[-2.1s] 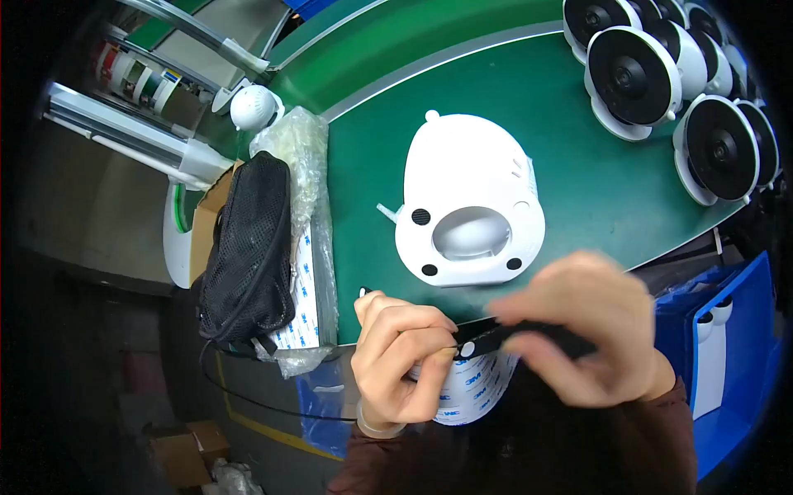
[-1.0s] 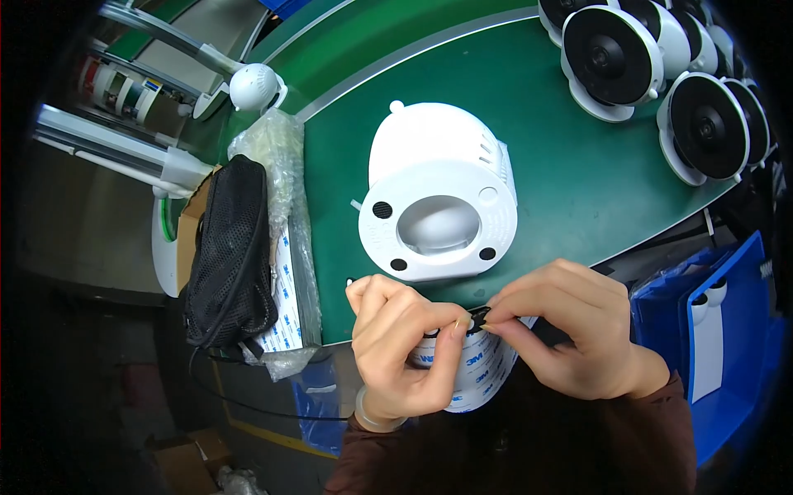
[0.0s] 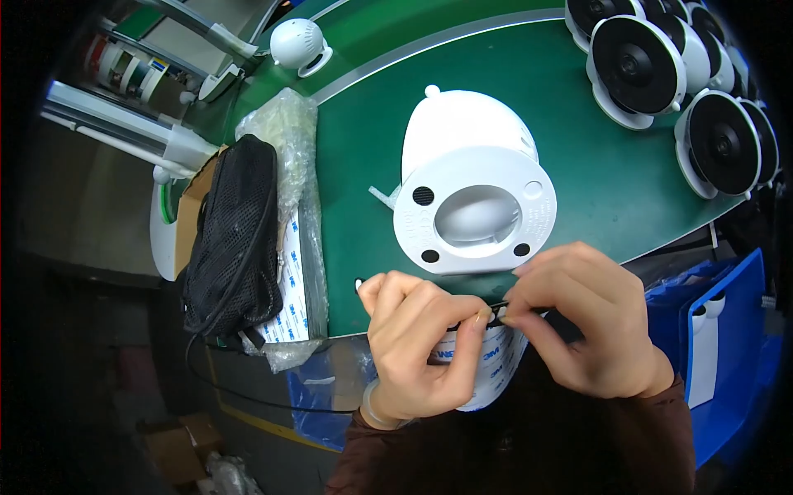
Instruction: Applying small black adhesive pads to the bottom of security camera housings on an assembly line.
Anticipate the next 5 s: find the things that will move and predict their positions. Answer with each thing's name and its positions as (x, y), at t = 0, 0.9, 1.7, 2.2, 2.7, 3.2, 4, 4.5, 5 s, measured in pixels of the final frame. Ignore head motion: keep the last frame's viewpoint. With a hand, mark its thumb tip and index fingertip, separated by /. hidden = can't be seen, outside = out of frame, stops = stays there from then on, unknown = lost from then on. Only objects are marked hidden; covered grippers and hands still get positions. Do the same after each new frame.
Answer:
white camera housing with black face: (473, 182) (481, 186) (450, 184) (440, 186) (430, 113) (336, 22) outside stops
3M adhesive pad sheet: (491, 361) (493, 342) (501, 327) (511, 308) (458, 344) (429, 339) (479, 320) (480, 323) (423, 329)
small black adhesive pad: (502, 313) (544, 201) (501, 196) (476, 194) hidden hidden hidden hidden hidden
left hand: (472, 316)/(477, 313) (457, 301)/(460, 293) (422, 281)/(420, 279) (396, 266)/(394, 256) (393, 291)/(392, 290) (430, 306)/(430, 303) (402, 281)/(409, 282) (389, 283)/(395, 284) (427, 283)/(423, 285)
right hand: (523, 321)/(530, 315) (555, 204)/(560, 190) (507, 198)/(505, 178) (476, 176)/(465, 165) (383, 72)/(401, 65) (361, 36)/(356, 34) (411, 8)/(428, 2) unknown

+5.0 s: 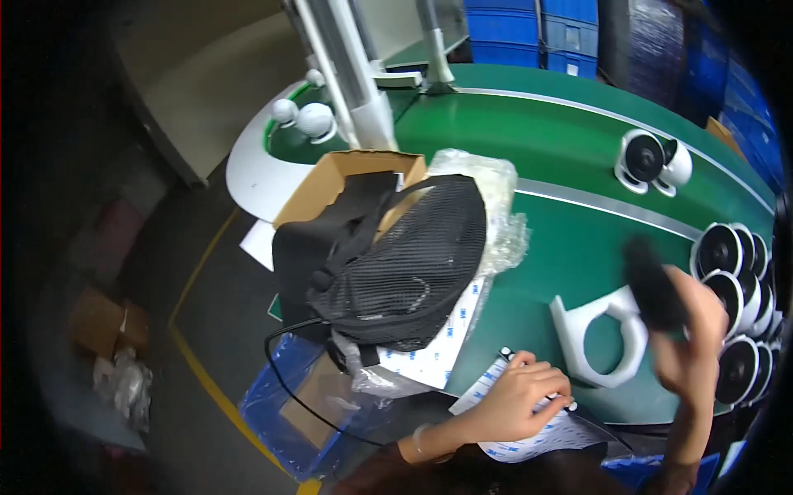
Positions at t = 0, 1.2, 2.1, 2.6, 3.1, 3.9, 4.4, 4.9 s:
3M adhesive pad sheet: (539, 429) (588, 419) (580, 410) (578, 408) (584, 407) (583, 404) (572, 410) (581, 408)
left hand: (562, 397)/(556, 396) (575, 394)/(582, 385) (565, 368)/(563, 359) (572, 371)/(568, 362) (576, 370)/(573, 361) (579, 370)/(573, 360) (579, 373)/(573, 365) (581, 376)/(578, 367)
right hand: (647, 317)/(653, 284) (615, 404)/(613, 393) unknown

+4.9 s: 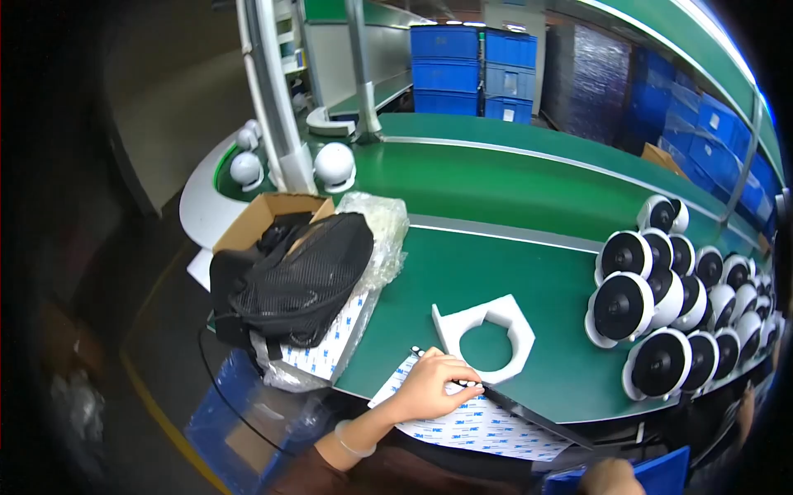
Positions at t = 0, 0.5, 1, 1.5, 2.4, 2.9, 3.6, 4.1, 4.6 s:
white camera housing with black face: (335, 167) (335, 167) (335, 167) (335, 167) (335, 167) (335, 167) (335, 167) (418, 172) (467, 218)
3M adhesive pad sheet: (483, 422) (408, 407) hidden hidden hidden (442, 403) (418, 399) (426, 404) (453, 416)
black mesh bag: (304, 278) (304, 278) (334, 317) (341, 296) (306, 277) stops
left hand: (478, 391)/(475, 383) (473, 412)/(468, 407) (439, 397)/(439, 394) (432, 409)/(440, 398) (419, 399)/(426, 390) (424, 391)/(424, 384) (431, 398)/(426, 394) stops

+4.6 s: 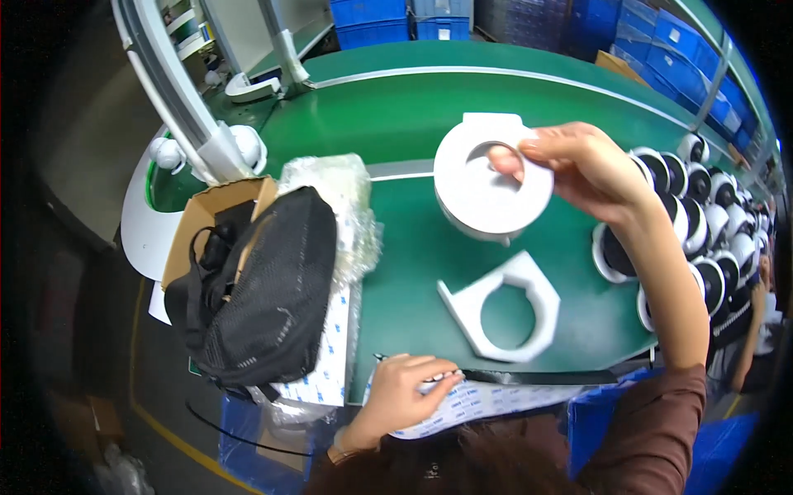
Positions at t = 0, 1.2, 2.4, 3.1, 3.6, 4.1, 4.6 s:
white camera housing with black face: (493, 177) (529, 305) (529, 305) (529, 305) (540, 296) (540, 289) (537, 289)
3M adhesive pad sheet: (489, 396) (493, 407) (531, 434) (510, 438) (500, 413) stops
small black adhesive pad: hidden hidden hidden (522, 395) (517, 342) (513, 333) (509, 332)
left hand: (457, 379)/(452, 372) (475, 380)/(470, 371) (522, 404)/(520, 401) (509, 404)/(505, 402) (504, 366)/(505, 362) (510, 360)/(518, 351) (507, 369)/(514, 360)
right hand: (518, 143)/(500, 151) (540, 319)/(556, 278) (550, 396)/(554, 386) (538, 395)/(541, 389) (537, 341)/(539, 334) (530, 333)/(533, 328) (527, 330)/(534, 320)

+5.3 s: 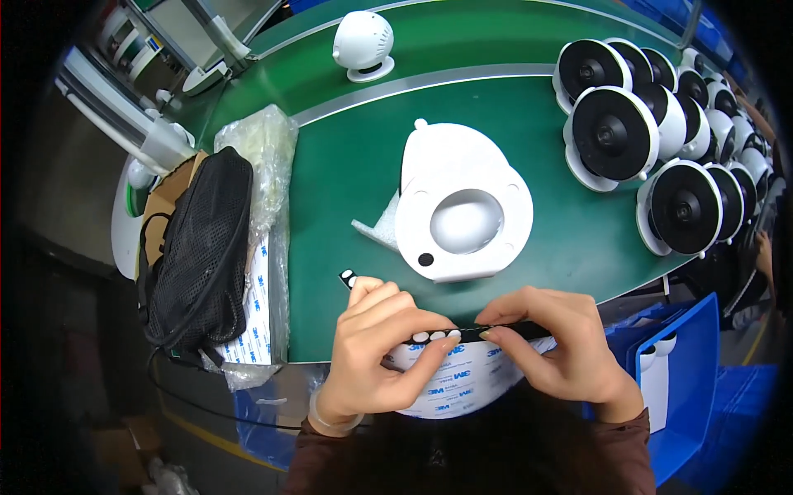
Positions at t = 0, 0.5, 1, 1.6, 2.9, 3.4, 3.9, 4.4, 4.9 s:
3M adhesive pad sheet: (458, 375) (462, 377) (461, 377) (469, 354) (467, 367) (474, 364) (464, 366) (479, 334) (476, 333)
small black adhesive pad: hidden (477, 322) (471, 322) (512, 253) (509, 239) stops
small black adhesive pad: hidden hidden hidden hidden hidden (480, 326) (499, 258) (514, 183) (514, 183)
left hand: (445, 338)/(445, 330) (451, 334)/(451, 325) (451, 324)/(451, 320) (449, 310)/(444, 296) (441, 342)/(452, 335) (453, 329)/(462, 330) (443, 322)/(448, 323) (448, 293)/(446, 292) (444, 298)/(444, 293)
right hand: (496, 335)/(492, 324) (496, 326)/(496, 316) (495, 325)/(498, 315) (531, 252)/(532, 246) (501, 345)/(496, 330) (498, 330)/(502, 322) (502, 337)/(502, 329) (527, 176)/(528, 174) (524, 171)/(525, 172)

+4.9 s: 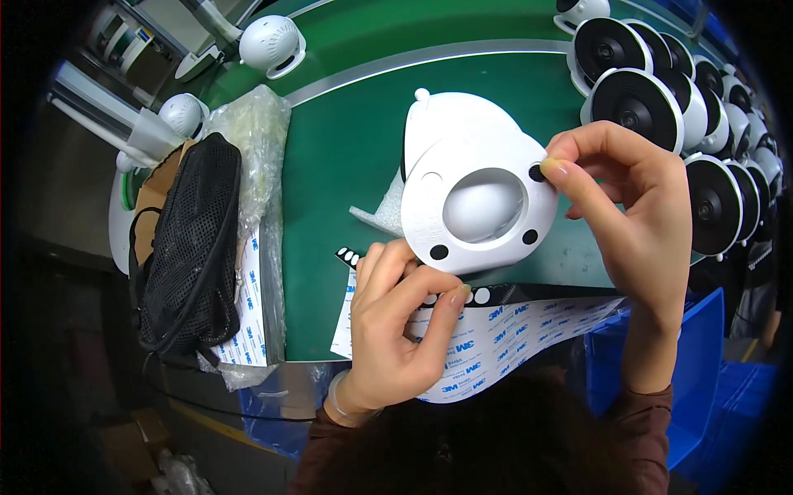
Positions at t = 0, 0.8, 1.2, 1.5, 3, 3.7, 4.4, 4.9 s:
3M adhesive pad sheet: (489, 337) (478, 382) (486, 389) (480, 386) (486, 344) (480, 334) stops
small black adhesive pad: hidden hidden (488, 339) (483, 331) (466, 194) (442, 190) (439, 191) hidden
left hand: (455, 297)/(455, 293) (449, 352)/(457, 342) (456, 342)/(462, 336) (463, 332)/(460, 329) (453, 294)/(455, 286) stops
right hand: (550, 161)/(550, 161) (514, 357)/(494, 331) (506, 346)/(510, 333) (503, 334)/(507, 326) (507, 200)/(509, 185) (467, 183)/(470, 173) (451, 183)/(458, 172) unknown

